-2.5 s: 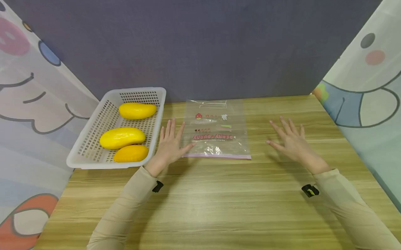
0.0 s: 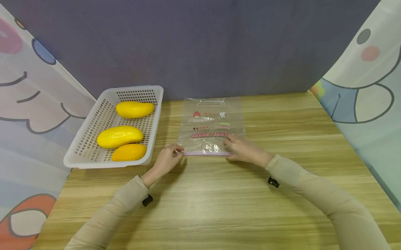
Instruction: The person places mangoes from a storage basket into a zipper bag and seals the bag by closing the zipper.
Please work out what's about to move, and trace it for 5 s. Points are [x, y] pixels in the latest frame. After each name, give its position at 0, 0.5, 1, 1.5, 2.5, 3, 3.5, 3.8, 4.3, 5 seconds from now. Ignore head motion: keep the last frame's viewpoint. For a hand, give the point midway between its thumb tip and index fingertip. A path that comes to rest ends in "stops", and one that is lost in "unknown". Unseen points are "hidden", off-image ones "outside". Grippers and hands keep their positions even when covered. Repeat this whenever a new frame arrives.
left hand: [181, 153] [181, 155] [183, 156] [187, 158] [191, 151] [188, 152] [186, 154] [183, 154] [186, 152] [187, 153]
right hand: [225, 154] [224, 153] [224, 149] [224, 143] [222, 139] [225, 130] [231, 122] [233, 119] [232, 121] [225, 122]

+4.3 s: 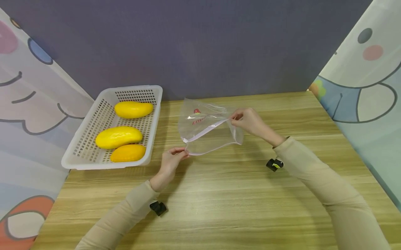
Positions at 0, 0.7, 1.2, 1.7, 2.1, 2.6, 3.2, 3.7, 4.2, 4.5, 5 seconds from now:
clear zipper bag with pink seal: [210, 126] [211, 129] [211, 131] [211, 130] [211, 130] [211, 129] [215, 131] [217, 131] stops
left hand: [185, 153] [187, 154] [188, 151] [186, 151] [186, 150] [183, 159] [165, 152] [147, 137] [132, 128] [126, 131] [124, 132]
right hand: [232, 121] [225, 123] [221, 125] [223, 120] [221, 123] [221, 125] [226, 128] [228, 128] stops

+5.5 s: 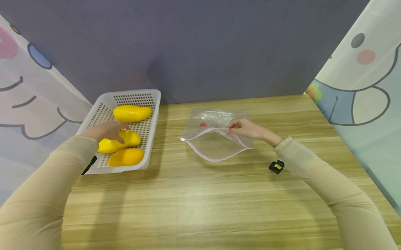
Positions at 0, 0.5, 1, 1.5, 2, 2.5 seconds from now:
large yellow mango: [118, 141] [118, 142] [118, 143] [117, 140] [121, 132] [129, 127]
left hand: [122, 137] [121, 139] [120, 141] [119, 138] [124, 127] [130, 122]

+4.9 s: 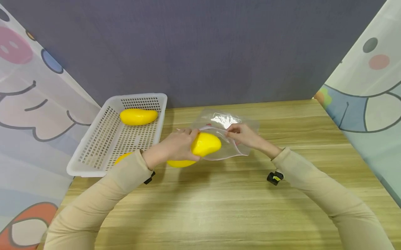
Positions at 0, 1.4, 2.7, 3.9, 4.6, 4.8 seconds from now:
large yellow mango: [194, 149] [205, 150] [214, 152] [216, 151] [218, 146] [218, 144]
left hand: [199, 145] [211, 148] [220, 151] [215, 162] [218, 157] [218, 156]

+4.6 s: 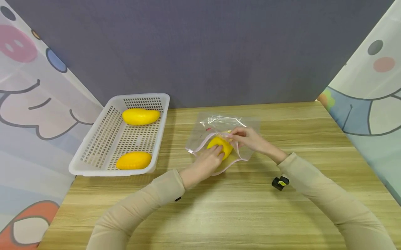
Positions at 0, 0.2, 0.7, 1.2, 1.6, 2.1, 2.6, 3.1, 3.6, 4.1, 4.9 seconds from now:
left hand: [220, 158] [220, 157] [222, 160] [219, 161] [204, 153] [186, 147] [164, 130] [152, 120] [147, 115] [142, 116] [140, 116]

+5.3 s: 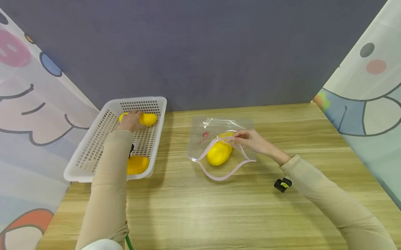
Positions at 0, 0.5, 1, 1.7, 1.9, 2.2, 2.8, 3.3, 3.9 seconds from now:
golden yellow mango: [138, 119] [136, 122] [135, 126] [134, 129] [134, 129] [134, 130] [137, 127] [139, 124] [151, 124]
left hand: [139, 119] [136, 122] [133, 125] [134, 127] [134, 127] [135, 127] [138, 123] [142, 118] [153, 119]

